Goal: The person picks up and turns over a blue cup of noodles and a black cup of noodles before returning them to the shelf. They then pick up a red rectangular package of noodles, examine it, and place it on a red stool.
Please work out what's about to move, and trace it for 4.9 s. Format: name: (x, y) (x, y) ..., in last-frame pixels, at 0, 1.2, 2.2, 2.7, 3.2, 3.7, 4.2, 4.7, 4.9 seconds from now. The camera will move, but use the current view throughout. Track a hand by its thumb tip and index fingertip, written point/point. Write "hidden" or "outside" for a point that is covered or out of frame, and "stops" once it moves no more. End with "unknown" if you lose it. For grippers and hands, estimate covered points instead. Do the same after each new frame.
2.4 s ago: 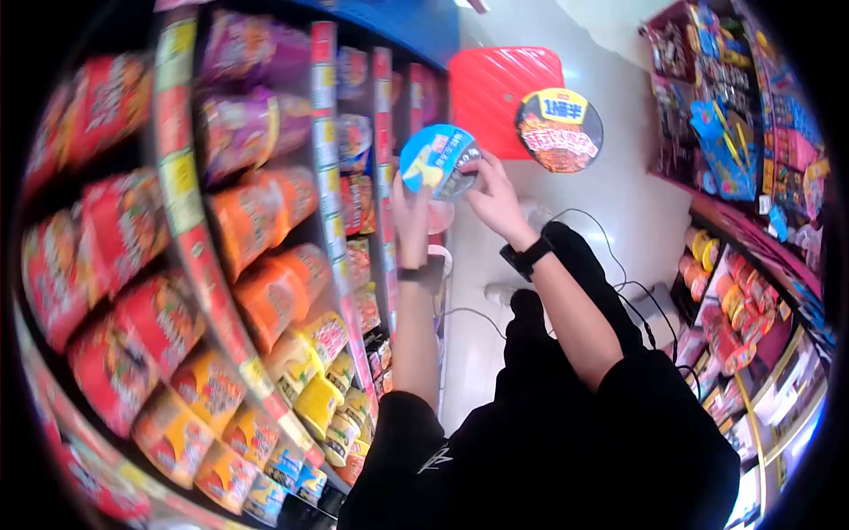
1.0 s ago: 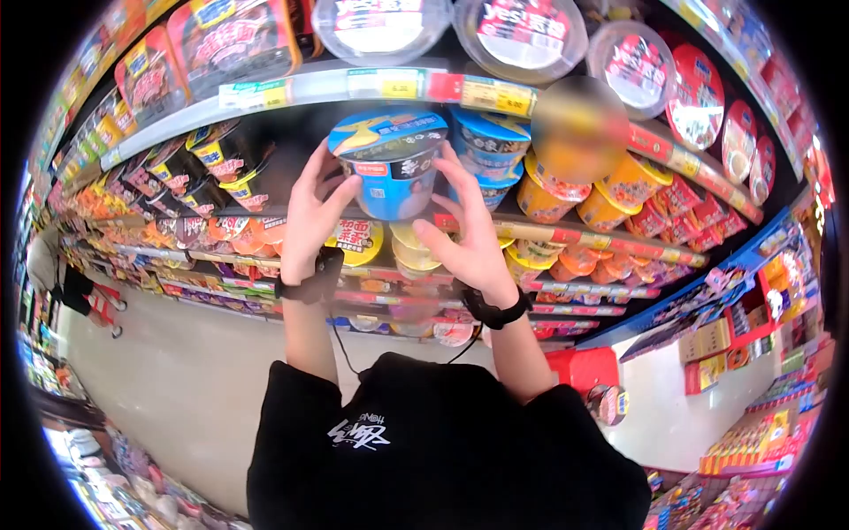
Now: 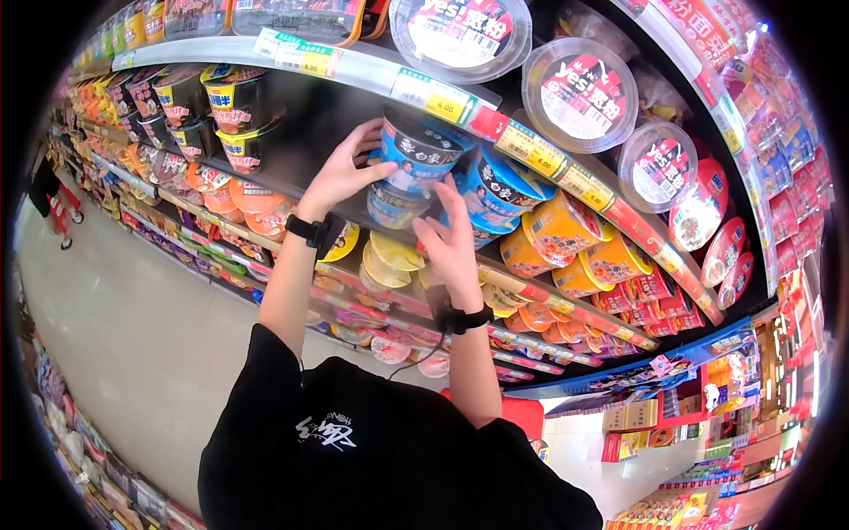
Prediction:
left hand: (395, 165)/(386, 124) (392, 171)/(389, 123) (399, 172)/(398, 138) (391, 172)/(385, 129) (407, 348)/(406, 345) (482, 425)/(477, 423) (514, 463)/(512, 458) (520, 450)/(519, 439) (528, 447)/(526, 434)
right hand: (417, 222)/(437, 185) (401, 233)/(422, 193) (408, 236)/(434, 199) (412, 238)/(435, 206) (501, 344)/(495, 360) (573, 474)/(569, 473) (540, 481)/(537, 483) (537, 471)/(540, 474) (535, 470)/(537, 471)

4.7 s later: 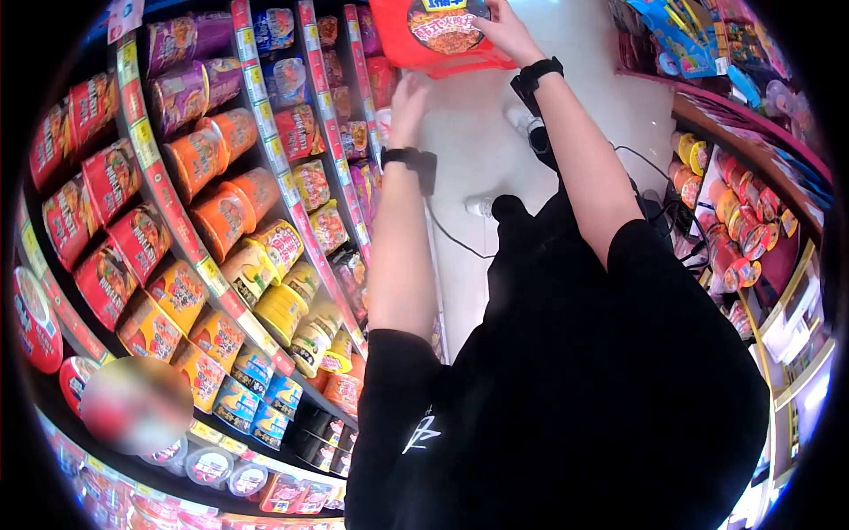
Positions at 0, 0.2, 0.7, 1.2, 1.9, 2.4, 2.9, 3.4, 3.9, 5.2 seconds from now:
black noodle cup with yellow label: (447, 23) (449, 19) (412, 21) (200, 306) (310, 453) (322, 447) (310, 439) (305, 427) (294, 414) (301, 423)
left hand: (426, 84)/(412, 75) (421, 57)/(405, 51) (381, 65)/(368, 47) (229, 400)/(199, 361) (331, 484)/(322, 473) (342, 460)/(338, 458) (329, 449)/(327, 449) (324, 431)/(320, 437) (321, 418)/(315, 424) (329, 423)/(321, 425)
right hand: (471, 18)/outside (471, 16)/outside (454, 14)/outside (208, 346)/(146, 280) (322, 460)/(287, 462) (338, 452)/(311, 453) (323, 441)/(298, 440) (321, 428)/(296, 428) (314, 410)/(297, 408) (318, 413)/(302, 413)

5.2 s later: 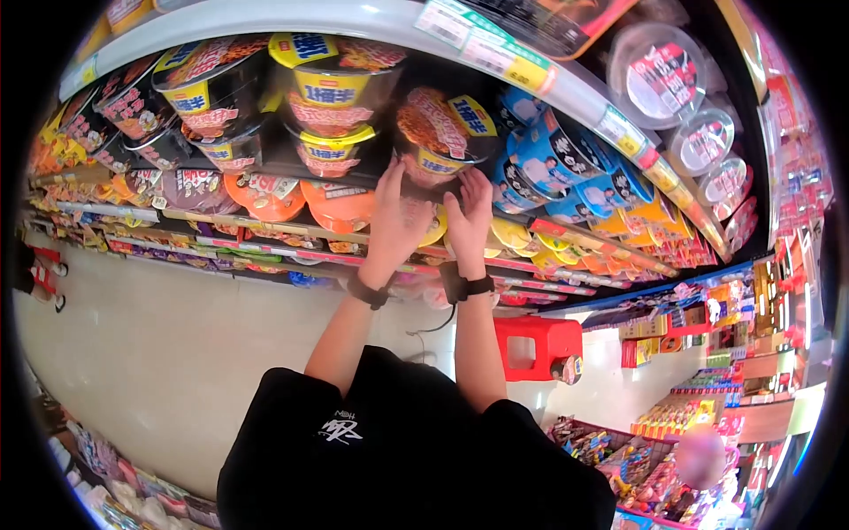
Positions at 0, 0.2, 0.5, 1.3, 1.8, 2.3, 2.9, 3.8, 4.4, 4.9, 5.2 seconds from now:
black noodle cup with yellow label: (444, 135) (445, 138) (444, 138) (442, 155) stops
black noodle cup with yellow label: (568, 370) (568, 370) (568, 370) (568, 370) (568, 370) (568, 370) (568, 370) (568, 370) (586, 353) (625, 324) (644, 329)
left hand: (427, 206)/(401, 164) (433, 204)/(407, 161) (430, 207)/(405, 168) (424, 259)/(425, 266) (521, 329)/(517, 336) (565, 337)/(561, 341) (602, 337)/(600, 339) (575, 362)/(570, 358) (591, 355)/(587, 342) (622, 336)/(625, 308) (646, 350)/(646, 321)
right hand: (448, 195)/(470, 169) (448, 197)/(472, 171) (450, 201)/(476, 171) (516, 288)/(511, 281) (595, 363)/(592, 358) (599, 386)/(596, 385) (618, 388)/(614, 387) (586, 375)/(580, 379) (601, 362)/(595, 357) (639, 349)/(644, 329) (652, 359)/(664, 330)

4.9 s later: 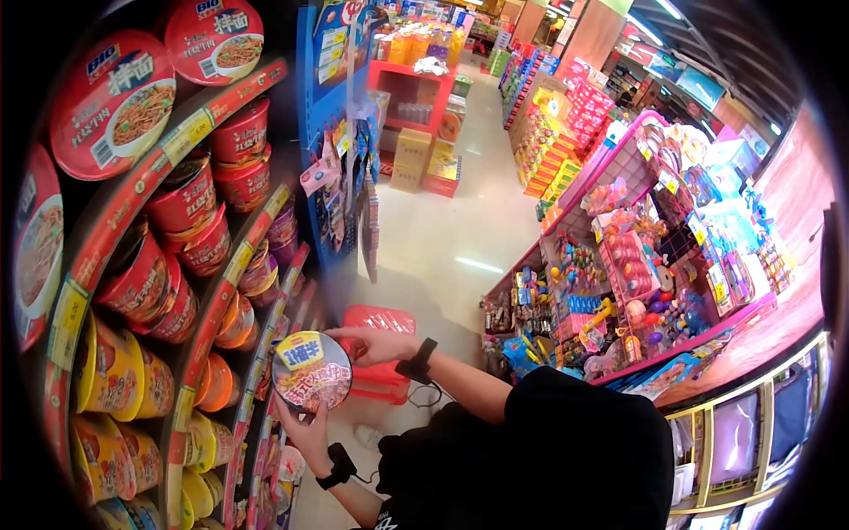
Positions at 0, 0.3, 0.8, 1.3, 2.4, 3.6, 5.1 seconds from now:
black noodle cup with yellow label: (312, 372) (301, 417) (398, 522) outside hidden hidden hidden
left hand: (323, 406)/(276, 388) (327, 459)/(275, 432) outside outside unknown
right hand: (358, 367)/(328, 339) (359, 426)/(312, 365) (438, 504)/(380, 468) outside unknown

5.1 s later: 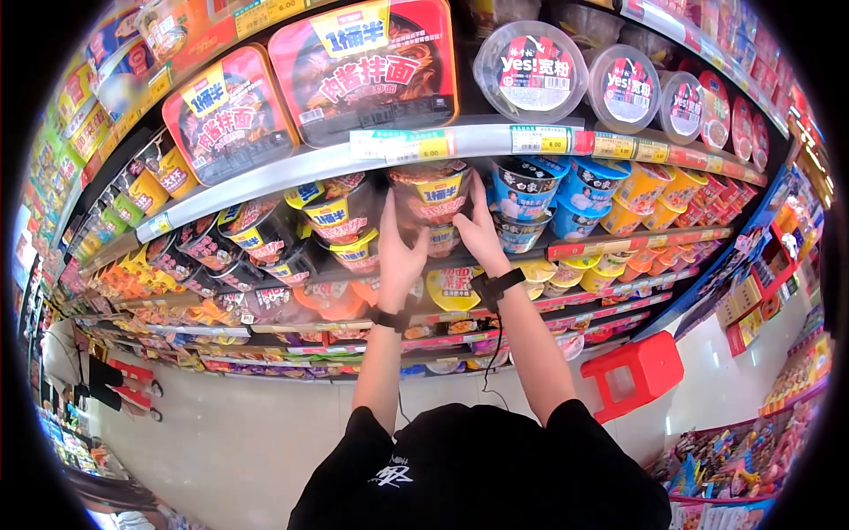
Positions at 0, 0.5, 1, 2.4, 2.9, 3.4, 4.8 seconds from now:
right hand: (455, 212)/(472, 170) (450, 220)/(472, 175) (447, 223)/(470, 177) (549, 334)/(547, 337) (663, 359)/(660, 356) (673, 359)/(672, 352) (703, 390)/(708, 379)

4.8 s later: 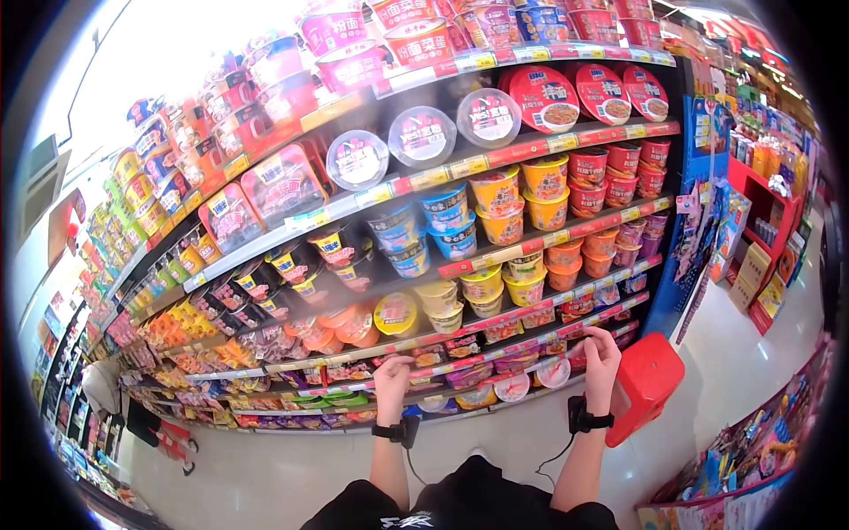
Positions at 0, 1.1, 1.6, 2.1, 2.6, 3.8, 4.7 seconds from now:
left hand: (407, 366)/(412, 362) (356, 403)/(361, 397) (312, 401)/(315, 395) (260, 440)/(262, 435) (244, 467)/(245, 463) (204, 420)/(205, 416) (173, 430)/(173, 427)
right hand: (586, 344)/(585, 331) (519, 354)/(523, 340) (472, 350)/(475, 339) (375, 381)/(378, 372) (314, 401)/(316, 397) (248, 353)/(245, 352) (191, 380)/(190, 380)

